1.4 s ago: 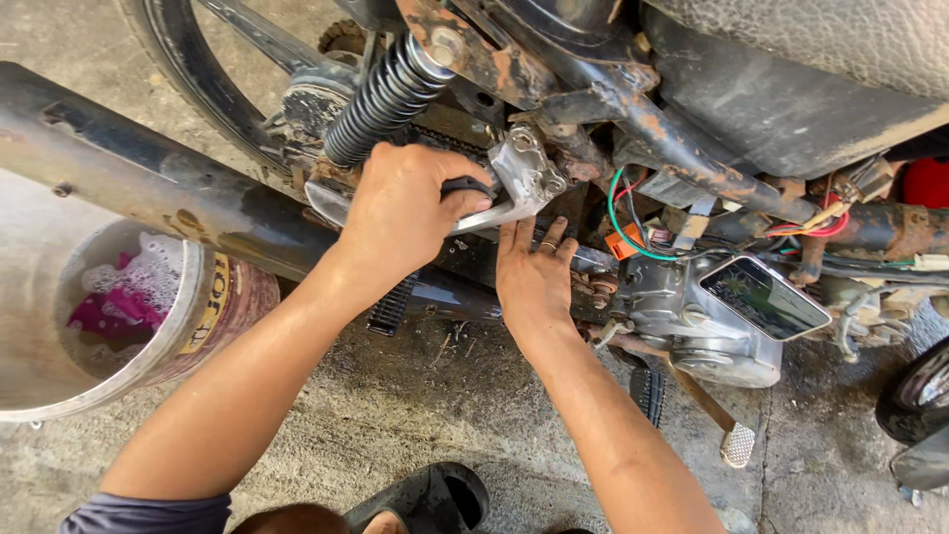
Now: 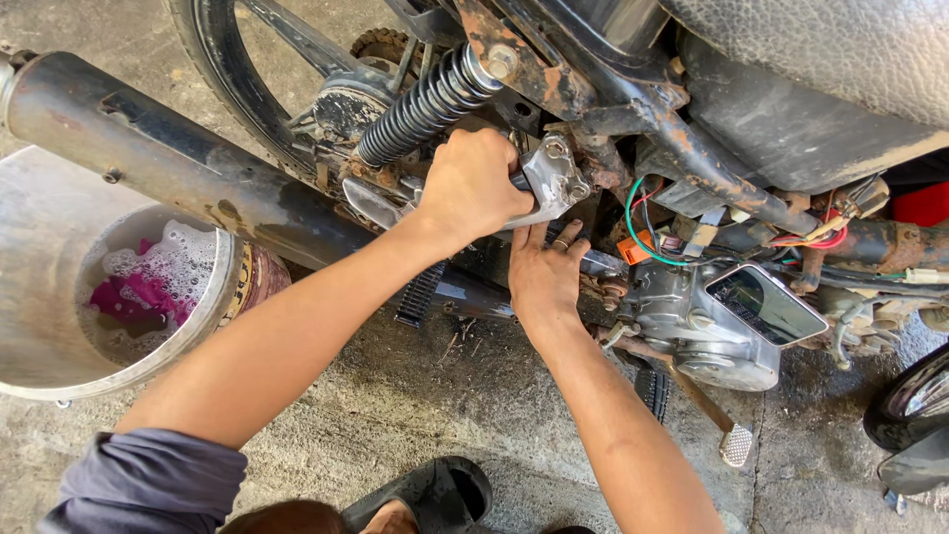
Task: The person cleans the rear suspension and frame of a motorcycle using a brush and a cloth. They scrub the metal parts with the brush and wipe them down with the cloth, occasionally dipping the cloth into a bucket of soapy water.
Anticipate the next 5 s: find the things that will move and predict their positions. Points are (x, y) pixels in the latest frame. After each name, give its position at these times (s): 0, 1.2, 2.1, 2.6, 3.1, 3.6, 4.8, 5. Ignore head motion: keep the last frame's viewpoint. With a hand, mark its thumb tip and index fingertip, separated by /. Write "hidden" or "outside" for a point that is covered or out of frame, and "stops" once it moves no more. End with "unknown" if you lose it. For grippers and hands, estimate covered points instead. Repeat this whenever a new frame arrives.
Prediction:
dark gray scrubbing pad: (519, 178) hidden (519, 237) (532, 220) (503, 216) (514, 192) (511, 184) (511, 181)
left hand: (530, 194)/(508, 191) (497, 220)/(507, 216) (506, 221)/(511, 214) (502, 214)/(507, 216) (497, 220)/(507, 195) (507, 196)/(509, 186) (511, 205)/(508, 197) (518, 205)/(506, 199)
right hand: (535, 286)/(531, 219) (532, 284)/(534, 221) (518, 240)/(529, 228) (545, 222)/(561, 228) (493, 226)/(519, 202) (512, 234)/(523, 194) (483, 201)/(501, 197) (475, 204)/(489, 200)

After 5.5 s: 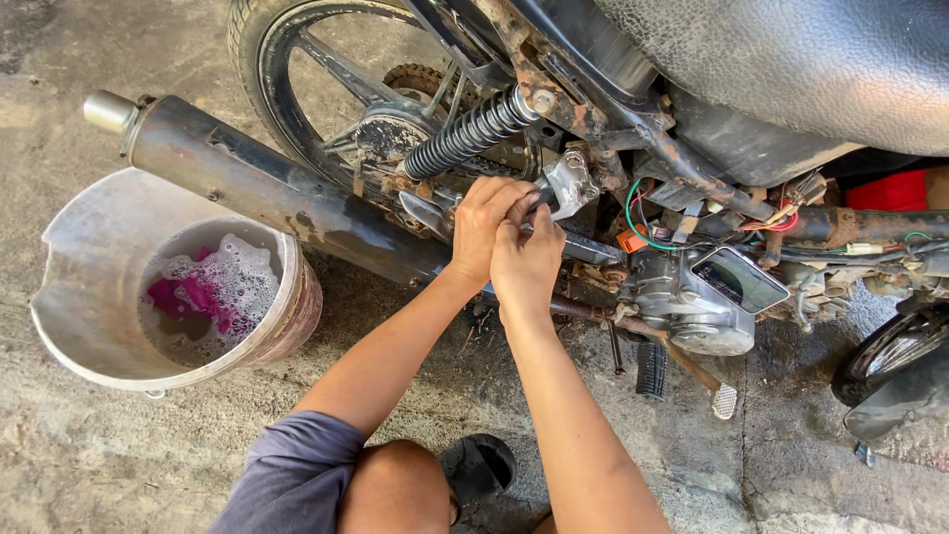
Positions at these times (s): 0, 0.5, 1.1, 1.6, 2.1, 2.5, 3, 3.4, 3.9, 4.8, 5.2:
right hand: (516, 223)/(542, 207) (517, 211)/(543, 197) (507, 213)/(517, 211) (504, 221)/(536, 200) (510, 214)/(539, 193) (503, 207)/(544, 200) (509, 216)/(540, 191) stops

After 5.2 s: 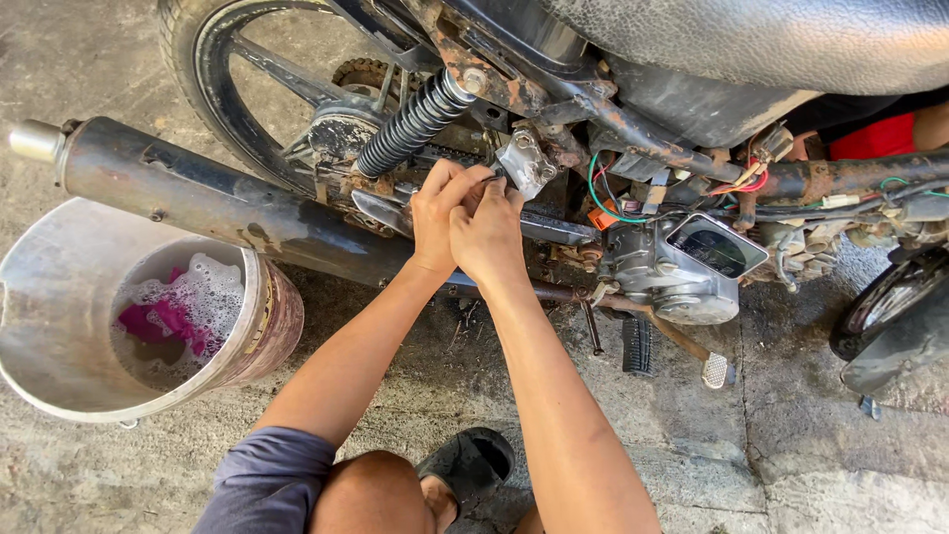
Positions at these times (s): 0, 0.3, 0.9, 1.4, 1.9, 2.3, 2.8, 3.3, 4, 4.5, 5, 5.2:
dark gray scrubbing pad: (495, 175) (494, 175) (498, 174) (498, 173) (496, 173) (497, 173) (496, 175) (503, 269) (485, 183) stops
left hand: (481, 185)/(491, 159) (490, 194)/(491, 173) (486, 186)/(498, 167) (484, 192)/(489, 167) (487, 188)/(494, 169) (486, 185)/(491, 160) (486, 186)/(486, 173) (503, 273)/(519, 261) (506, 178)/(497, 163) (480, 174)/(494, 166) (486, 176)/(496, 168) (487, 178)/(496, 168)
right hand: (465, 208)/(500, 177) (465, 210)/(500, 184) (466, 209)/(502, 179) (462, 215)/(497, 183) (464, 215)/(496, 189) (464, 216)/(498, 180) (465, 215)/(497, 183) (520, 245)/(514, 249) (527, 255)/(524, 244) (533, 223)/(506, 202) (529, 223)/(498, 199) (524, 224)/(502, 198)

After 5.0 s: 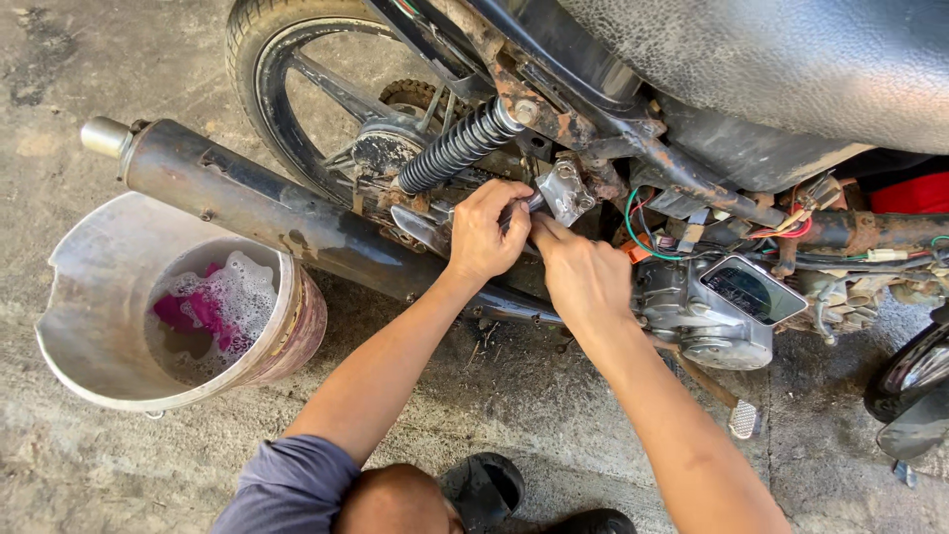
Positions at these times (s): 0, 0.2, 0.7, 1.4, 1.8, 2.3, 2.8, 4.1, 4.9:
dark gray scrubbing pad: (515, 211) (514, 210) (528, 205) (516, 241) (519, 238) (513, 239) hidden (592, 222) (578, 234)
left hand: (523, 202)/(533, 195) (523, 204)/(533, 195) (509, 201)/(530, 196) (475, 193)/(502, 179) (482, 194)/(509, 186) (483, 195)/(509, 190) (489, 196)/(512, 190) (541, 207)/(536, 183) (525, 217)/(530, 192)
right hand: (560, 251)/(530, 225) (555, 252)/(535, 224) (561, 269)/(539, 235) (543, 255)/(517, 239) (559, 256)/(524, 248) (551, 255)/(505, 249) (539, 261)/(500, 248) (582, 223)/(588, 215) (560, 242)/(583, 216)

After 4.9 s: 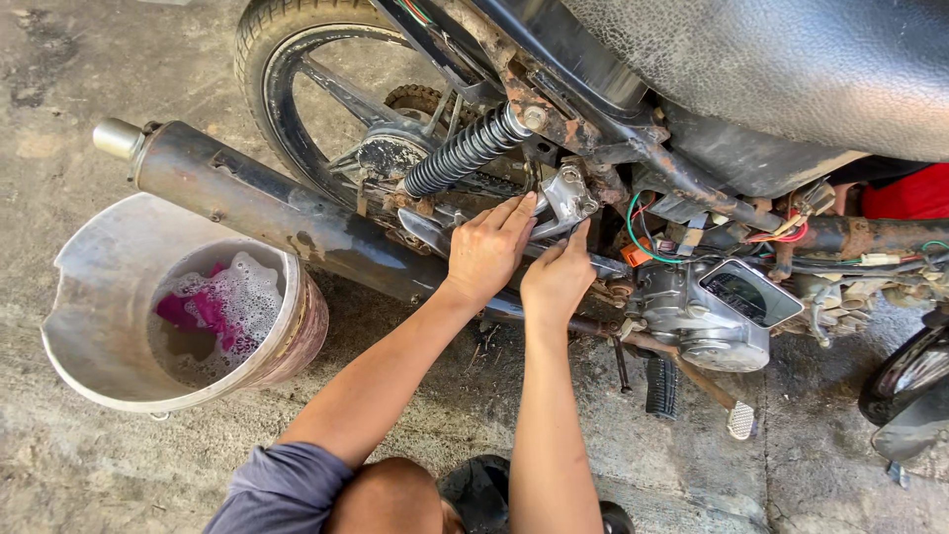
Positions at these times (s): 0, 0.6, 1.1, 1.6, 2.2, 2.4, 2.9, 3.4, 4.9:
magenta cloth: (194, 309) (194, 309) (194, 309) (194, 309) (194, 309) (194, 309) (194, 309) (194, 309) (376, 345)
dark gray scrubbing pad: (581, 237) (590, 246) (585, 238) (586, 244) (585, 245) (598, 232) (546, 257) (474, 290) hidden
left hand: (531, 220)/(536, 196) (530, 220)/(536, 196) (532, 219)/(533, 200) (531, 220)/(533, 203) (534, 222)/(534, 206) (532, 220)/(534, 205) (529, 219)/(530, 206) (480, 299)/(475, 273) (368, 348)/(373, 334)
right hand: (564, 244)/(586, 220) (587, 238)/(579, 238) (588, 220)/(584, 225) (587, 222)/(588, 229) (585, 223)/(585, 225) (597, 213)/(599, 218) (581, 207)/(574, 207) (501, 278)/(498, 279) (395, 328)/(372, 341)

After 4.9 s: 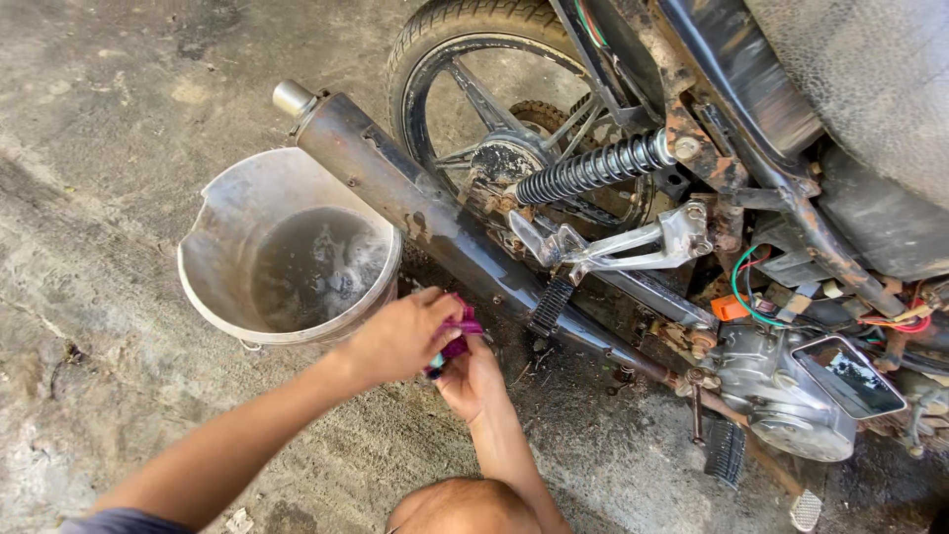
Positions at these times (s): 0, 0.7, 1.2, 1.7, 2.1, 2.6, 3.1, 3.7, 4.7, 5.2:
magenta cloth: (452, 332) (483, 306) (680, 240) (599, 305) (619, 324) (579, 358) (523, 421) (521, 435) (524, 442) (544, 445)
dark gray scrubbing pad: hidden hidden hidden (563, 351) (576, 328) (595, 294) (645, 240) (634, 246) (560, 267) (582, 276)
left hand: (453, 331)/(458, 320) (472, 284)/(477, 275) (694, 258)/(693, 255) (594, 312)/(586, 285) (623, 298)/(598, 314) (611, 317)/(609, 277) (657, 249)/(631, 231) (645, 246)/(641, 231) (574, 293)/(591, 251) (581, 281)/(596, 277)
right hand: (472, 321)/(448, 327) (510, 347)/(493, 332) (515, 352)/(503, 344) (617, 352)/(595, 329) (612, 330)/(618, 314) (601, 323)/(585, 309) (519, 410)/(525, 404) (519, 429)/(528, 417) (535, 421)/(536, 415) (578, 335)/(580, 321)

